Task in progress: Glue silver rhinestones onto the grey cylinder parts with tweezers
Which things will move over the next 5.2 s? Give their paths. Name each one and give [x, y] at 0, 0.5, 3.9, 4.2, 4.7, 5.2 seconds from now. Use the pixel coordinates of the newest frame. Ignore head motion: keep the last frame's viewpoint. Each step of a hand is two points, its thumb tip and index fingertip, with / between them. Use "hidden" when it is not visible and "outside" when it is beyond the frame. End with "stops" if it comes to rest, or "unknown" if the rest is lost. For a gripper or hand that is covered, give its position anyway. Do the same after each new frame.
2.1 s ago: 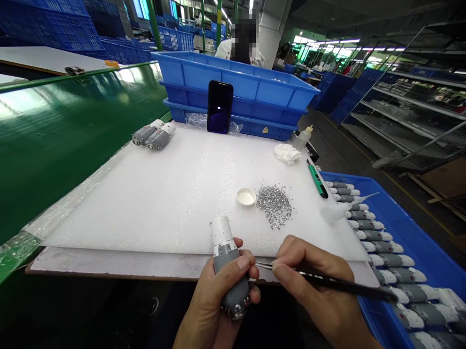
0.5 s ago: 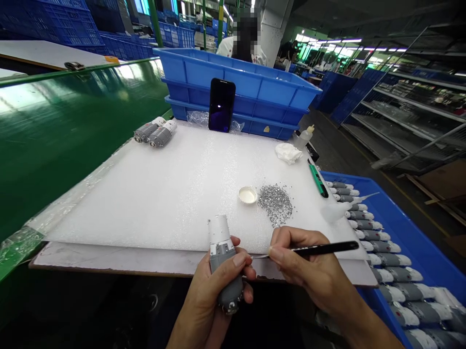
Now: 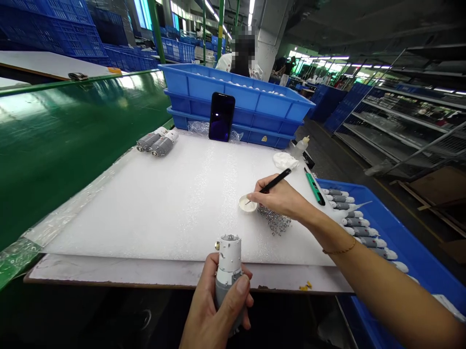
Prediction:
grey and white cylinder part: [229, 281] hidden [234, 275] [235, 275] [235, 265] [234, 273]
black tweezers: [269, 186] [261, 185] [319, 249] [317, 244] [330, 289] [323, 308]
right hand: [249, 197]/[257, 204] [244, 195]/[254, 201] [285, 235]/[292, 244] [283, 232]/[291, 241] [277, 266]/[289, 279] [273, 284]/[283, 291]

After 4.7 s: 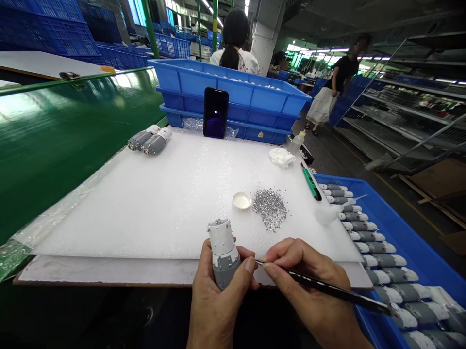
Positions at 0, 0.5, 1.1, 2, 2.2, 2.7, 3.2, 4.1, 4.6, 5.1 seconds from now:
grey and white cylinder part: [226, 264] [225, 271] [223, 274] [221, 278] [220, 278] [235, 283] [241, 283] [233, 277] [229, 276] [226, 275]
black tweezers: [320, 286] [311, 306] [299, 307] [259, 189] [284, 205] [313, 254] [308, 255] [305, 257] [301, 258] [296, 271]
left hand: [255, 253]/[241, 251] [239, 254]/[237, 247] [238, 252]/[231, 248] [224, 254]/[238, 257] [218, 257]/[236, 252] [226, 258]/[249, 254] [240, 262]/[254, 258] [241, 263]/[241, 259] [240, 265]/[240, 262] [236, 260]/[225, 250]
right hand: [267, 263]/[279, 277] [262, 282]/[271, 290] [258, 286]/[259, 296] [237, 194]/[247, 199] [244, 202]/[256, 213] [270, 233]/[279, 251] [265, 237]/[273, 252] [261, 238]/[271, 257] [257, 238]/[266, 259] [253, 241]/[260, 259]

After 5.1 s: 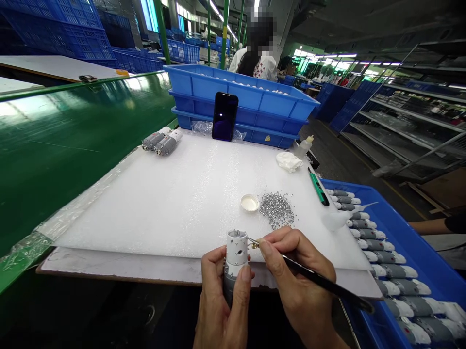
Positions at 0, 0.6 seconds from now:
grey and white cylinder part: [235, 274] [241, 297]
black tweezers: [308, 273] [324, 278]
left hand: [246, 260]/[234, 250] [241, 262]/[255, 269]
right hand: [264, 242]/[271, 260] [275, 263]/[287, 266]

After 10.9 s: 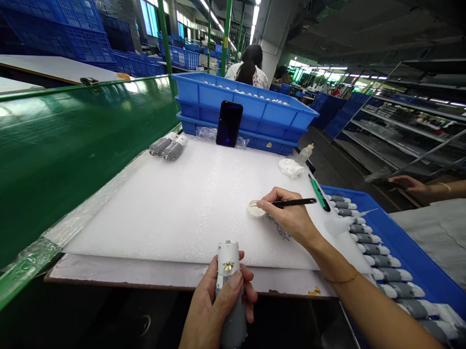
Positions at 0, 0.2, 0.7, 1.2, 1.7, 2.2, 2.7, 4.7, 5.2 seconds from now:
grey and white cylinder part: [230, 292] [225, 275] [219, 260] [186, 320] [218, 318] [232, 304] [244, 293] hidden hidden
black tweezers: [285, 203] [301, 230] [305, 246] [350, 317] [344, 257] [321, 258] [334, 271] hidden outside
left hand: [244, 262]/[245, 255] [242, 246]/[234, 239] [230, 228]/[218, 221] [222, 299]/[200, 285] [249, 292]/[231, 288] unknown
right hand: [257, 202]/[266, 209] [263, 223]/[274, 232] [267, 238]/[276, 247] [294, 303]/[308, 313] [308, 244]/[317, 250] [292, 239]/[300, 247] [299, 251]/[306, 259] unknown

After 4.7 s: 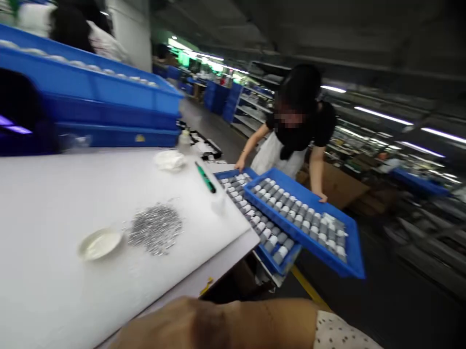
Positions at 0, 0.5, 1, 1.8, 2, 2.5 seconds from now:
black tweezers: hidden [312, 198] outside outside outside outside

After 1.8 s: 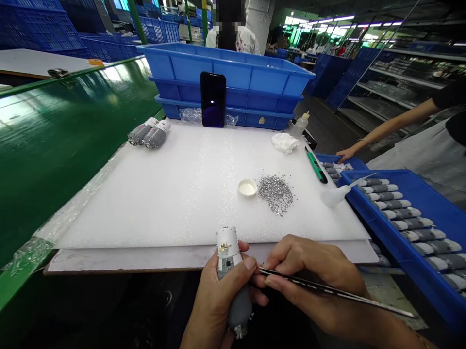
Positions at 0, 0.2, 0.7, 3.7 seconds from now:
grey and white cylinder part: [233, 279] [232, 281] [230, 283] [249, 271]
black tweezers: [332, 291] [332, 290] [328, 288] [334, 268]
right hand: [271, 282]/[284, 292] [272, 276]/[283, 289] [269, 279]/[281, 289] [271, 238]/[281, 260]

